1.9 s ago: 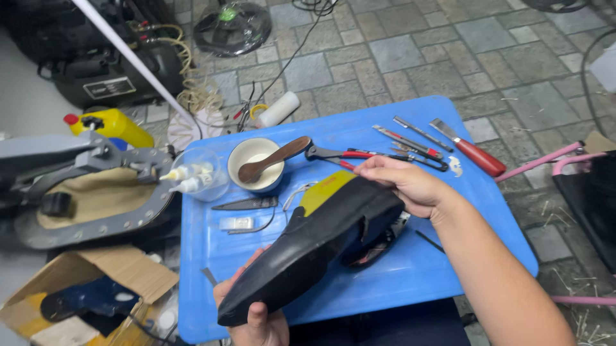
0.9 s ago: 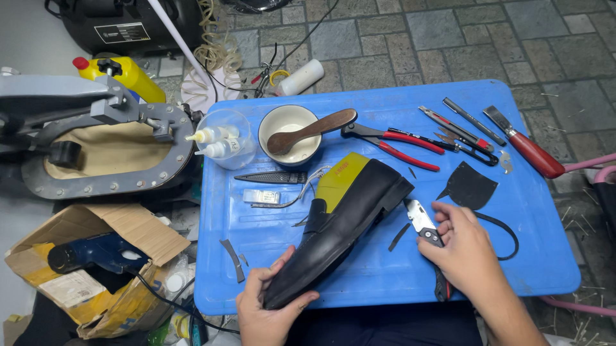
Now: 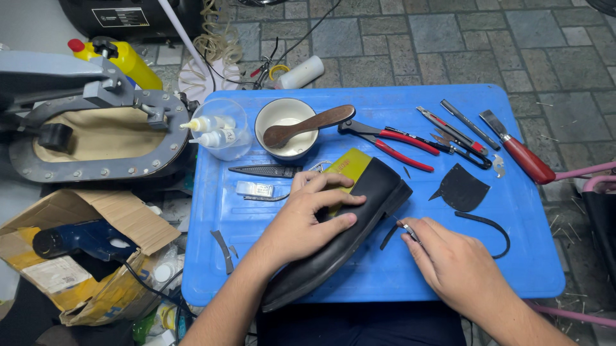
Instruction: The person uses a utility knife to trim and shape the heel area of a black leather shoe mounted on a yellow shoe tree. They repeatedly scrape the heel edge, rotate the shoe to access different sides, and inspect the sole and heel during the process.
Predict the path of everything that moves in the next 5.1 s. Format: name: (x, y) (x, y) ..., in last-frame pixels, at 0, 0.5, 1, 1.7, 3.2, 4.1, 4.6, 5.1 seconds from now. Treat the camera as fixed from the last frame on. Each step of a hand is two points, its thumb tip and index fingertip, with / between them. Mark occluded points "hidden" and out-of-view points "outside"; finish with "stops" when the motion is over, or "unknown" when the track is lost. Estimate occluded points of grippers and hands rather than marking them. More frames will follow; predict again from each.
black leather shoe on yellow last: (339, 229) (340, 229) (344, 230) (352, 234) (348, 234) (343, 233) stops
red and black folding utility knife: (417, 240) (409, 244) (411, 235) (412, 242) (402, 232) (394, 228) (397, 232) (393, 227)
left hand: (352, 223)/(360, 196) (373, 219)/(355, 165) (382, 220)/(362, 169) (388, 228)/(369, 173) (378, 224)/(364, 170) (374, 224)/(362, 170) stops
right hand: (407, 242)/(406, 226) (402, 245)/(402, 225) (405, 240)/(406, 226) (408, 247)/(412, 231) (401, 239)/(400, 217) (392, 236)/(400, 223) stops

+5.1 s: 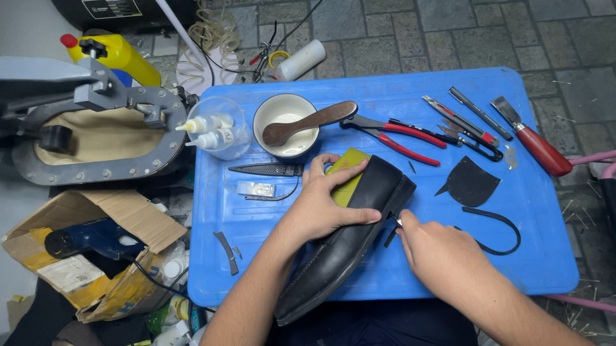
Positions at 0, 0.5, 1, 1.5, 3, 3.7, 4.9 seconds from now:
red and black folding utility knife: (399, 223) (399, 223) (391, 224) (400, 230) (387, 218) (391, 223) (392, 226)
left hand: (376, 224)/(365, 167) (375, 223)/(364, 166) (370, 219)/(357, 170) (382, 241)/(382, 209) (389, 239)/(381, 224) stops
right hand: (400, 235)/(408, 223) (394, 232)/(398, 215) (393, 236)/(399, 224) (395, 238)/(405, 234) (397, 235)/(401, 224) (392, 236)/(400, 229) (395, 236)/(398, 223)

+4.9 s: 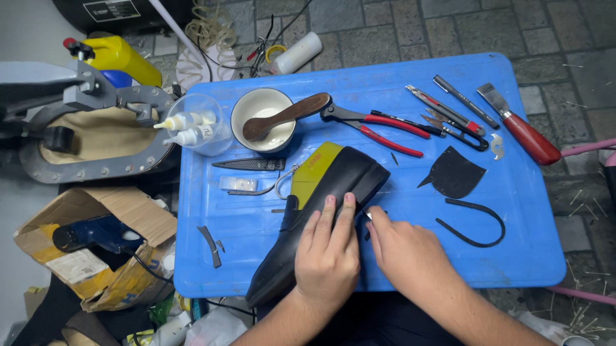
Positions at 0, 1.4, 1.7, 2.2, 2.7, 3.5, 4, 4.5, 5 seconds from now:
left hand: (352, 230)/(347, 214) (351, 233)/(346, 217) (353, 234)/(348, 218) (350, 221)/(345, 211) (347, 226)/(342, 217) (345, 228)/(344, 220) (353, 233)/(349, 232) (342, 232)/(341, 228) (347, 236)/(345, 233)

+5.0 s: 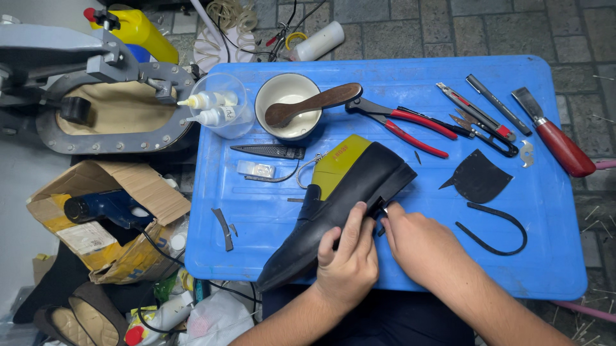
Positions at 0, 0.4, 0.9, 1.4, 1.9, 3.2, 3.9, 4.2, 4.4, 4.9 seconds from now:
left hand: (370, 234)/(367, 230) (363, 232)/(361, 232) (366, 236)/(363, 235) (363, 238)/(361, 234) (364, 244)/(362, 238) (362, 245)/(359, 239) (362, 248)/(360, 240) stops

